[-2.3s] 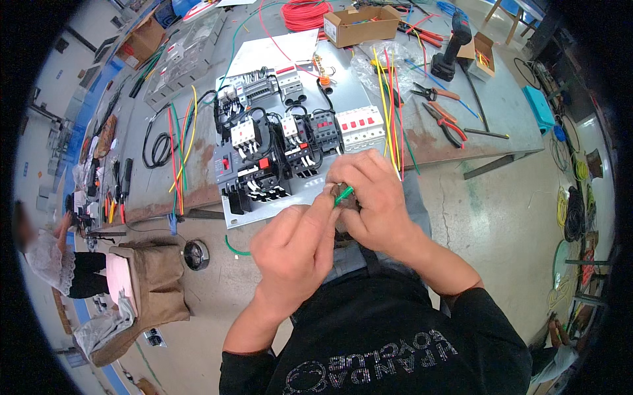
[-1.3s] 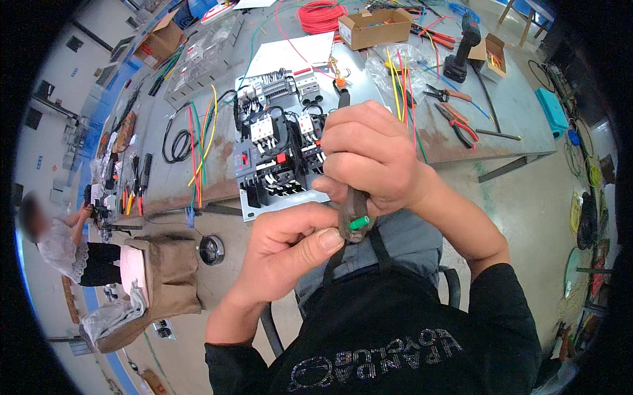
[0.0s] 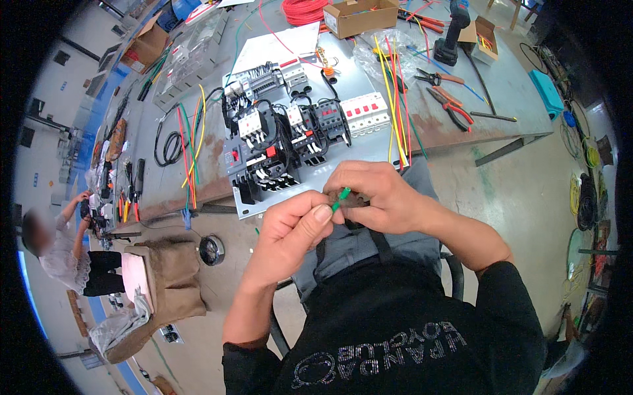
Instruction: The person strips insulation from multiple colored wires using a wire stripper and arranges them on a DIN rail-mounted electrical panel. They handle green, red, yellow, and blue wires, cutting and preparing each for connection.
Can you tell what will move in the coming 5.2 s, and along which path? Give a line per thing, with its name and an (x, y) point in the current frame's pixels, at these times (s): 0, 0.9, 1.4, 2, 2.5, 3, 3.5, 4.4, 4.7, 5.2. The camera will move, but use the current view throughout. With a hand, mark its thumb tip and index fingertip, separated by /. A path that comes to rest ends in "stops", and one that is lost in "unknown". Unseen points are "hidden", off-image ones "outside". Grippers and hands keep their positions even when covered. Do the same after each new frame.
green wire: (336, 204) (283, 242) (310, 199) (343, 161) (358, 176) (344, 169) (374, 162) (372, 133) (361, 135) (383, 130)
dark-handled wire cutters: (352, 199) (414, 135) (453, 86) stops
left hand: (325, 208)/(339, 220) (259, 188)/(288, 179) (311, 164)/(316, 133) (332, 180)/(342, 193) (335, 227)/(343, 238) (330, 210)/(344, 218) (359, 242)/(371, 251) (350, 242)/(368, 250) (349, 235)/(362, 239) (363, 234)/(373, 241)
right hand: (346, 210)/(338, 197) (397, 136)/(398, 141) (394, 87)/(391, 89) (334, 167)/(338, 166) (377, 86)/(371, 107) (377, 78)/(354, 89) (387, 41)/(360, 57) outside/(371, 8) (356, 119)/(347, 110) (379, 135)/(368, 126)

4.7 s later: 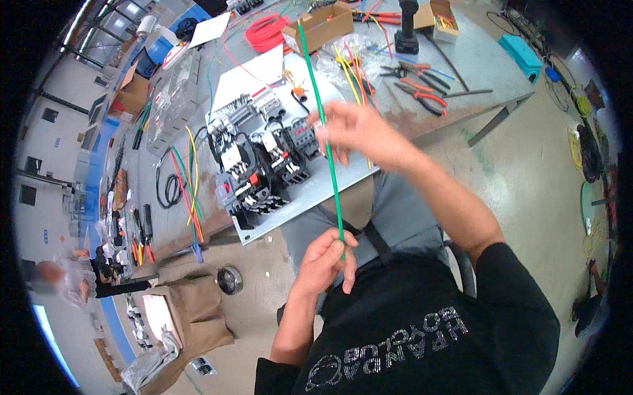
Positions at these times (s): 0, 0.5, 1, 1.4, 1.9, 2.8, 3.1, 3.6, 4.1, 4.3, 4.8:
green wire: (327, 146) (349, 136) (388, 96) (387, 90) stops
left hand: (338, 241)/(352, 243) (353, 238)/(364, 243) (314, 261)/(309, 254) (328, 330)/(332, 327) (325, 306)/(319, 301) (326, 286)/(319, 277) (325, 272)/(318, 262) (322, 271)/(315, 262) (322, 264)/(316, 255) stops
right hand: (317, 133)/(311, 127) (345, 142)/(335, 136) (380, 91)/(387, 83) (344, 246)/(340, 238) (345, 313)/(339, 301) (355, 316)/(350, 314) (345, 310)/(345, 306) (313, 259)/(305, 254) (322, 254)/(306, 252) stops

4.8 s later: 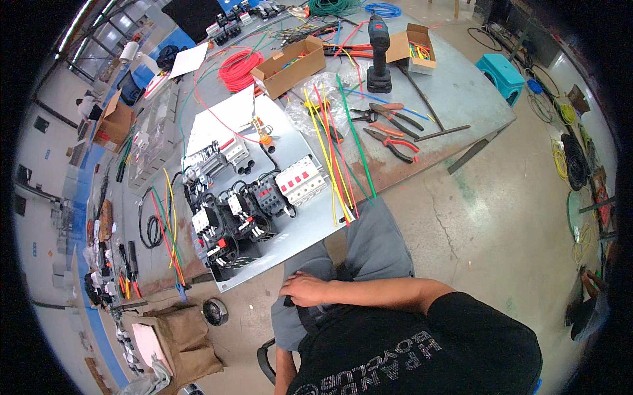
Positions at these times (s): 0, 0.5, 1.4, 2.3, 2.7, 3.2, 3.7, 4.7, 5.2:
white and red cigarette pack: hidden hidden (282, 323) (299, 293) (311, 297) (305, 289) (311, 291) (287, 287) (291, 291)
red lighter: hidden hidden hidden (321, 280) (327, 284) (333, 281) (326, 292) (329, 266) (324, 280)
left hand: (298, 307)/(292, 298) (299, 326)/(292, 318) (284, 329)/(274, 317) (299, 297)/(295, 280) (304, 303)/(314, 282) (307, 298)/(306, 275) (311, 296)/(313, 283) (320, 296)/(280, 270) (322, 299)/(286, 277)
right hand: (295, 297)/(285, 294) (292, 295)/(288, 291) (275, 314)/(269, 319) (312, 301)/(304, 284) (317, 301)/(307, 290) (323, 287)/(313, 277) (322, 294)/(318, 284) (309, 280)/(307, 284) (308, 291)/(317, 287)

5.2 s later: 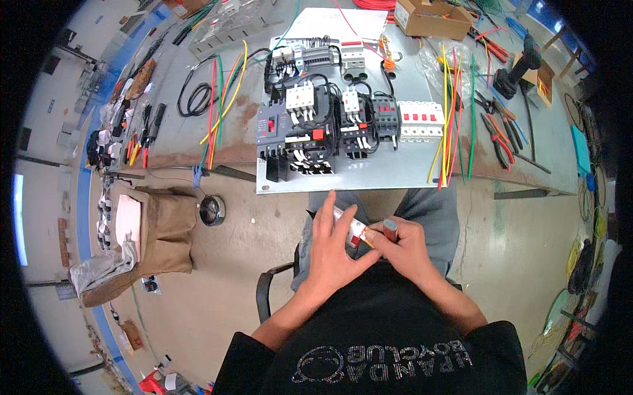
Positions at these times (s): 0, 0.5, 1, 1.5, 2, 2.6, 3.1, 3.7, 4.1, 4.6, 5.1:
white and red cigarette pack: (349, 226) (349, 235) (351, 248) (359, 259) (362, 258) (363, 253) (349, 253) (297, 275) (291, 305) (290, 283) hidden
red lighter: (391, 231) (375, 237) (371, 249) (442, 281) (494, 369) (383, 216) (382, 246) (386, 239) (432, 289) (494, 314) (398, 258)
cigarette: (367, 241) (359, 239) (368, 254) (384, 278) (363, 378) (341, 348) stops
left hand: (377, 250)/(353, 209) (363, 245)/(350, 219) (358, 248)/(362, 238) (364, 258)/(367, 251) (373, 270)/(372, 242) (367, 257)/(373, 243) (362, 255)/(364, 250) (304, 276)/(304, 265) (299, 310)/(302, 297) (300, 290)/(299, 279) (310, 277)/(310, 267)
right hand: (370, 235)/(376, 234) (363, 239)/(375, 237) (359, 255)/(359, 242) (386, 288)/(378, 277) (420, 363)/(404, 331) (369, 228)/(372, 224) (373, 256)/(367, 241) (391, 215)/(378, 247) (436, 271)/(425, 286) (500, 308)/(479, 311) (403, 282)/(386, 258)

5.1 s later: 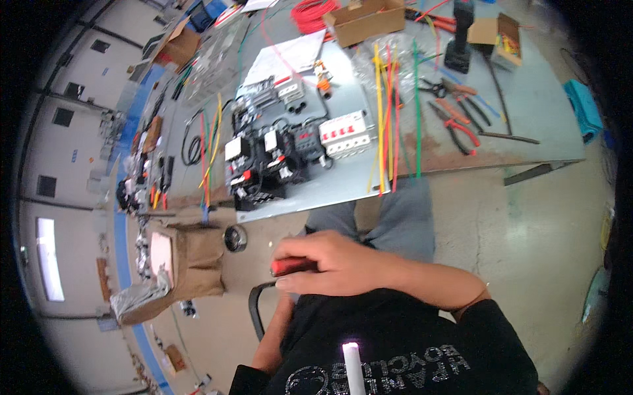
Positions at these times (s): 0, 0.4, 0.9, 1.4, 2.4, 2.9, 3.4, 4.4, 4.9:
red lighter: (292, 267) (290, 279) (286, 310) hidden hidden hidden hidden hidden hidden
left hand: (303, 290)/(303, 281) (296, 297)/(294, 290) (269, 289)/(283, 287) (299, 297)/(301, 293) (298, 283)/(294, 274) (291, 281)/(289, 278) (294, 283)/(293, 282) (221, 170)/(206, 171) (219, 162)/(216, 169)
right hand: (291, 286)/(285, 267) (296, 288)/(290, 281) (287, 308)/(273, 307) (301, 301)/(291, 291) (305, 292)/(297, 282) (308, 284)/(299, 271) (323, 263)/(315, 249) (384, 257)/(386, 244) (365, 252)/(368, 241)

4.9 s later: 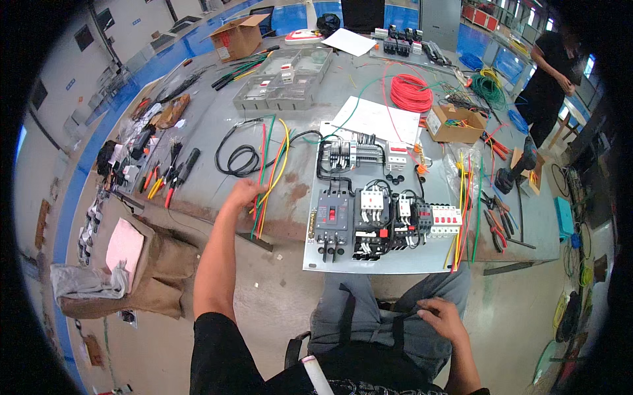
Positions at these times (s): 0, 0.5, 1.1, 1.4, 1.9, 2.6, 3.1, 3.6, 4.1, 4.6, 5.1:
red wire: (260, 181) (291, 144) (472, 327) (468, 326) (466, 327) (482, 304) (487, 296) (479, 294) (477, 275) (483, 272) (478, 276)
left hand: (269, 186)/(259, 191) (278, 209)/(276, 215) (445, 331)/(446, 320) (452, 325)/(453, 318) (447, 333)/(450, 324) (454, 315)/(458, 303) (458, 311)/(460, 298) (435, 306)/(432, 300) (432, 302)/(436, 315) (431, 305)/(427, 318) (433, 308)/(444, 316)
right hand: (421, 313)/(422, 305) (418, 299)/(414, 287) (481, 313)/(465, 309) (471, 318)/(461, 314) (476, 323)/(458, 322) (468, 313)/(473, 305) (495, 297)/(482, 292) (490, 285)/(475, 288) (473, 268)/(461, 267) (471, 272)/(460, 266) (485, 255)/(470, 252)

